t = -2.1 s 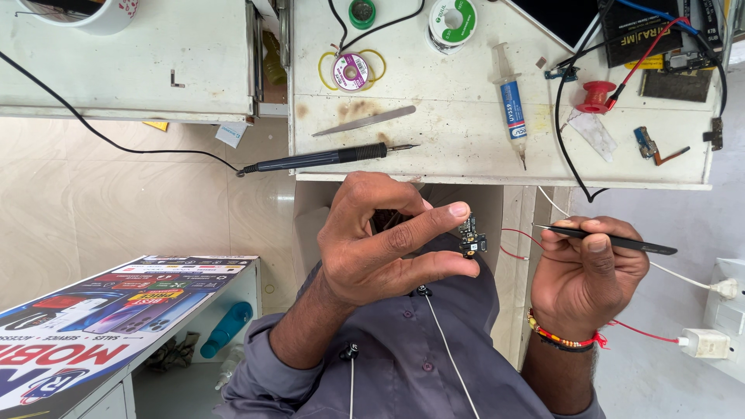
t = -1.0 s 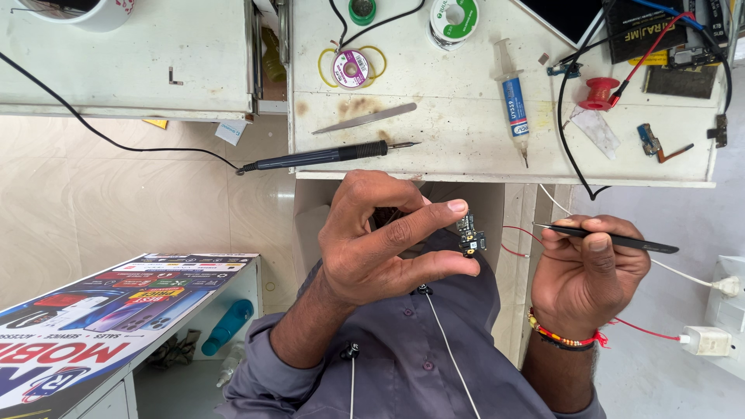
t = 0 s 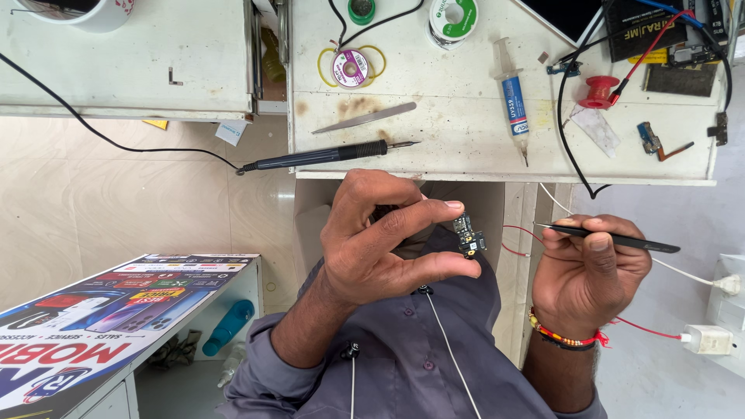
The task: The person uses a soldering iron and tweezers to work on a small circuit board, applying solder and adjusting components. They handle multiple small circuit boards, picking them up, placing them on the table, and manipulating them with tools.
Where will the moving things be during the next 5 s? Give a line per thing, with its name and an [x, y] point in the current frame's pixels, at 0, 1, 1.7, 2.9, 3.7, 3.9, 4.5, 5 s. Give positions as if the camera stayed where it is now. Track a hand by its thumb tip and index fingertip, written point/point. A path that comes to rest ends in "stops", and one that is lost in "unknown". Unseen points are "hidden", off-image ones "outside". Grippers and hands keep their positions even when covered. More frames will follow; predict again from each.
small dark green circuit board: [468, 235] [468, 236] hidden [464, 234] [469, 237] [472, 239] [470, 239] [461, 251]

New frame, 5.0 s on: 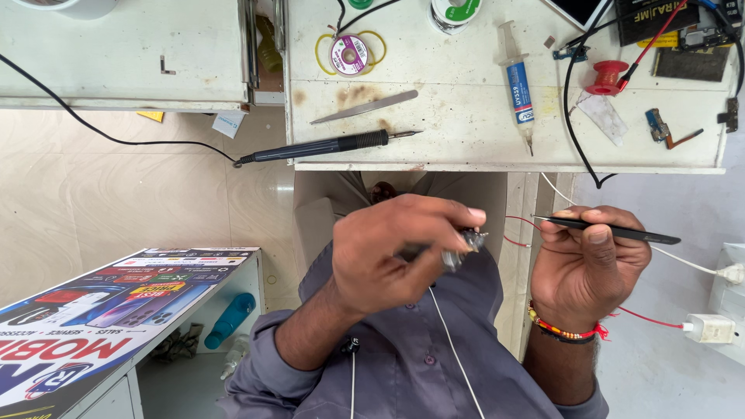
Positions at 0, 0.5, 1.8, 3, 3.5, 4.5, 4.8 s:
left hand: [459, 238]/[452, 232] [465, 245]/[464, 259] [456, 231]/[444, 239] [450, 224]/[440, 230] stops

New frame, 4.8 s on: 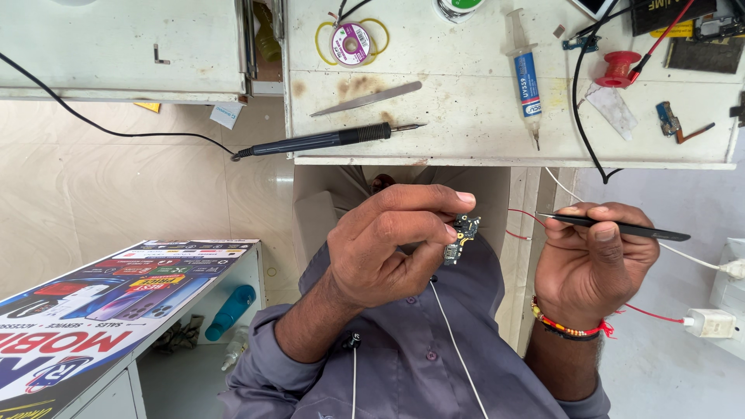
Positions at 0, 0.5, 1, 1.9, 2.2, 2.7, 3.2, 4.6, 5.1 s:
small dark green circuit board: [461, 237] [461, 237] [462, 240] [448, 222] [460, 222] [469, 224] [471, 229] [454, 225] [381, 187]
black tweezers: [616, 226] [615, 225] [617, 223] [614, 221] [615, 221] [616, 219] [617, 220] [608, 220] [582, 187]
left hand: [448, 215]/[439, 227] [448, 218]/[441, 230] [449, 219]/[450, 239] [451, 226]/[421, 211] [467, 241]/[448, 195] [478, 254]/[454, 190] [480, 259]/[454, 193] [449, 238]/[429, 207] [380, 193]/[366, 184]
right hand: [608, 227]/[592, 221] [609, 226]/[592, 220] [611, 225]/[594, 218] [607, 222]/[592, 216] [609, 222]/[592, 216] [613, 221]/[595, 215] [614, 221]/[596, 215] [599, 223]/[587, 215] [565, 181]/[551, 173]

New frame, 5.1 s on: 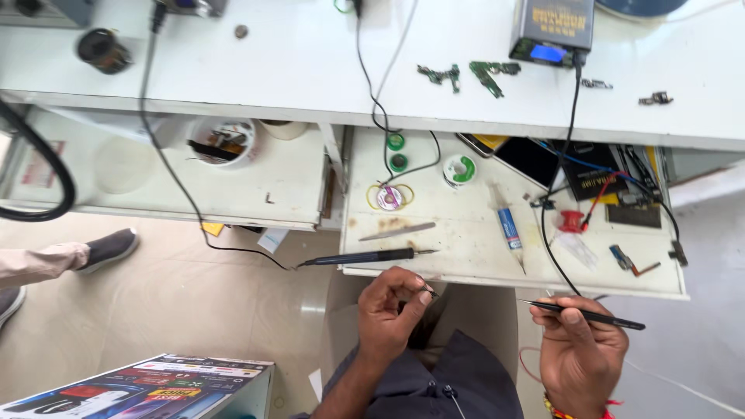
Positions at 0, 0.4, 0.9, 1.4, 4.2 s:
small dark green circuit board: [428, 290] [421, 290] [448, 213] hidden [517, 73]
black tweezers: [585, 314] [572, 308] [573, 312] [573, 320] [500, 260]
left hand: [427, 294]/[418, 285] [417, 296]/[411, 284] [432, 221]/[435, 195] [464, 66]/[467, 37] [682, 142]/[676, 122]
right hand: [572, 308]/[560, 301] [560, 301]/[551, 293] [562, 308]/[552, 300] [561, 308]/[556, 297] [485, 250]/[492, 241]

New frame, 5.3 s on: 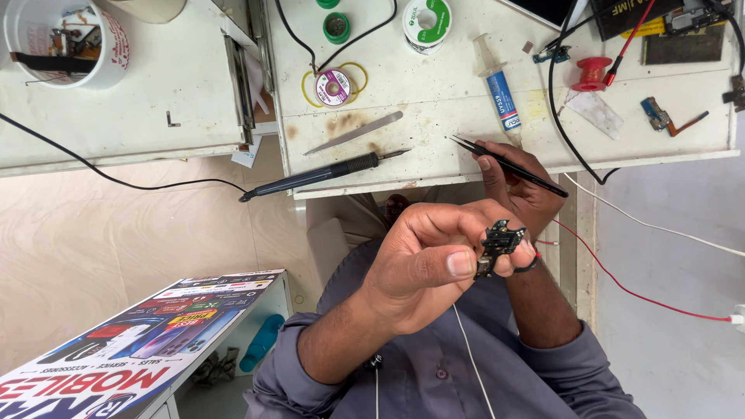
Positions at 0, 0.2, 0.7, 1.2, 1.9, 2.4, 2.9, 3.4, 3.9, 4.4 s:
small black circuit board: [498, 246] [497, 246] [499, 247] [502, 235] [531, 261] [529, 261] [529, 261] [540, 265] [413, 277] [417, 302]
left hand: [461, 259]/[486, 276] [459, 261]/[482, 275] [460, 262]/[487, 275] [491, 256]/[485, 252] [512, 289]/[493, 264] [523, 290]/[495, 194] [522, 292]/[504, 218] [532, 296]/[523, 219] [392, 287]/[409, 226] [413, 317]/[411, 259]

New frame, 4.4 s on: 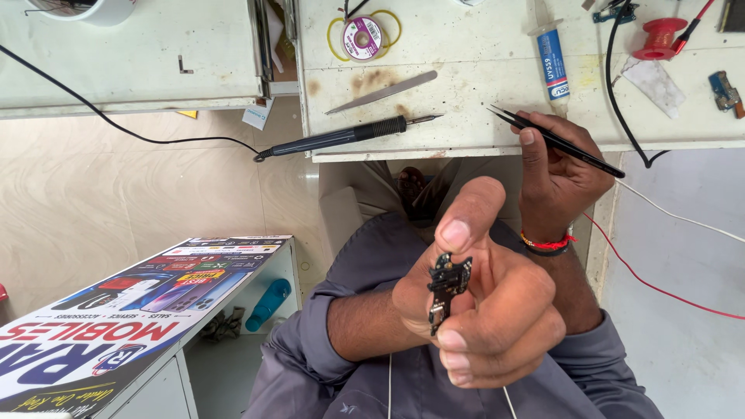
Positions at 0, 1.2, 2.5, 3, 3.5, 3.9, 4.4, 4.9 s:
small black circuit board: [446, 286] [456, 310] [411, 148] [421, 150] [423, 156] [422, 157] [435, 137] [437, 134]
black tweezers: [558, 141] [557, 135] [489, 145] [480, 126] [472, 127] [475, 127] [492, 109] [492, 111]
silver tweezers: [383, 92] [383, 92] [383, 92] [383, 92] [383, 92] [383, 92] [383, 92] [411, 92]
left hand: [450, 304]/[453, 241] [430, 315]/[468, 268] [416, 173]/[402, 127] [419, 181]/[410, 129] [435, 185]/[419, 130] [434, 186]/[419, 134] [387, 153]/[371, 117] [382, 99]/[392, 92]
right hand: [526, 116]/[535, 105] [524, 115]/[533, 103] [451, 149]/[459, 135] [432, 138]/[449, 126] [434, 142]/[454, 126] [432, 142]/[452, 123] [447, 124]/[465, 113] [449, 122]/[467, 110]

